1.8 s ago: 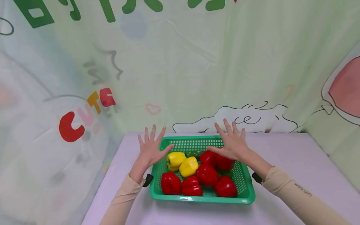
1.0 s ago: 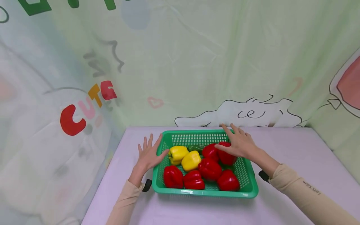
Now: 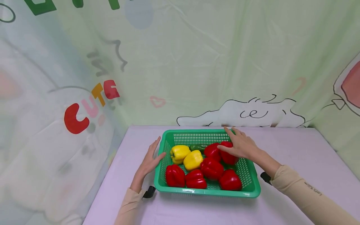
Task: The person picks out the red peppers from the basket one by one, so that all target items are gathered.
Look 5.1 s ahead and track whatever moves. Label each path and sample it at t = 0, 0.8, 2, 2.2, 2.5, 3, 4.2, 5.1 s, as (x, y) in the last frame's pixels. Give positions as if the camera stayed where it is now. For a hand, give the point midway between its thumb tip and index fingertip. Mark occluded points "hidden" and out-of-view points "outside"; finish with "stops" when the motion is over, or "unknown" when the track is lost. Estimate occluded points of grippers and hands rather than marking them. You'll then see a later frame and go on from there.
red bell pepper: (229, 155) (228, 154) (234, 138) (239, 133) (248, 127) (255, 136) (260, 143) (263, 142)
right hand: (229, 137) (228, 144) (239, 134) (245, 129) (253, 125) (261, 133) (265, 137) (254, 135)

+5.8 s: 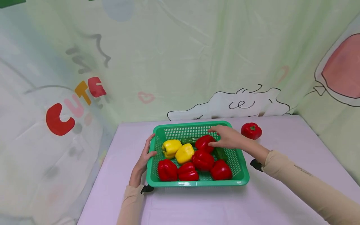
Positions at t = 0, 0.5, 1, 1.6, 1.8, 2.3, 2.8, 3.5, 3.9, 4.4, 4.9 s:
red bell pepper: (205, 144) (202, 144) (203, 146) (202, 144) (202, 144) (206, 142) (214, 140) (234, 132) (252, 136) (257, 146) (258, 148)
right hand: (217, 139) (208, 144) (212, 147) (210, 146) (210, 146) (213, 141) (223, 140) (246, 132) (262, 137) (267, 146) (269, 149)

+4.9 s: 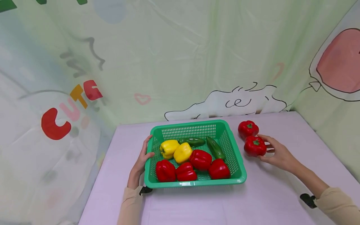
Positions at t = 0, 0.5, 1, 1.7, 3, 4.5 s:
right hand: (266, 147) (265, 147) (266, 146) (263, 140) (214, 157) (212, 154)

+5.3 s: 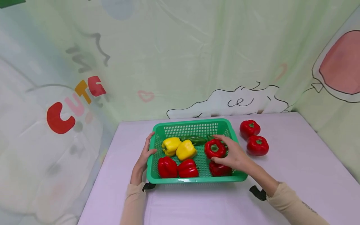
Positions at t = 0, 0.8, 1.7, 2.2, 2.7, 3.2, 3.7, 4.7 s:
red bell pepper: (215, 149) (227, 137) (232, 127) (233, 121) (234, 115) (237, 110) (241, 111) (245, 117)
right hand: (221, 147) (233, 135) (238, 124) (240, 117) (242, 112) (245, 107) (249, 108) (253, 115)

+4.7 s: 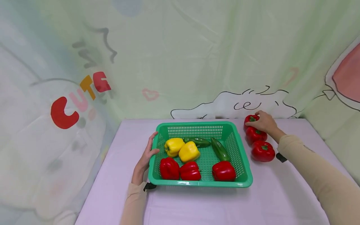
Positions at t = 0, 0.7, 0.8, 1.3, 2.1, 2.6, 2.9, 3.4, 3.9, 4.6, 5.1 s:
red bell pepper: (224, 171) (224, 171) (224, 171) (224, 171) (224, 171) (224, 171) (224, 171) (222, 171) (220, 168) (217, 159) (216, 153)
right hand: (260, 120) (260, 119) (260, 118) (247, 119) (222, 138) (226, 162) (228, 168) (230, 172) (229, 169) (225, 160) (224, 155)

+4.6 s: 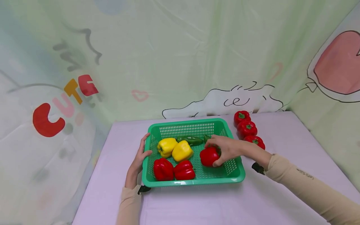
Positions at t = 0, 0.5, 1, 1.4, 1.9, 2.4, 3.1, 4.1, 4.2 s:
red bell pepper: (210, 156) (209, 150) (212, 144) (213, 138) (217, 132) (221, 128) (230, 115) (249, 106) (251, 106)
right hand: (218, 157) (216, 152) (218, 145) (217, 138) (219, 131) (224, 124) (234, 112) (253, 101) (255, 102)

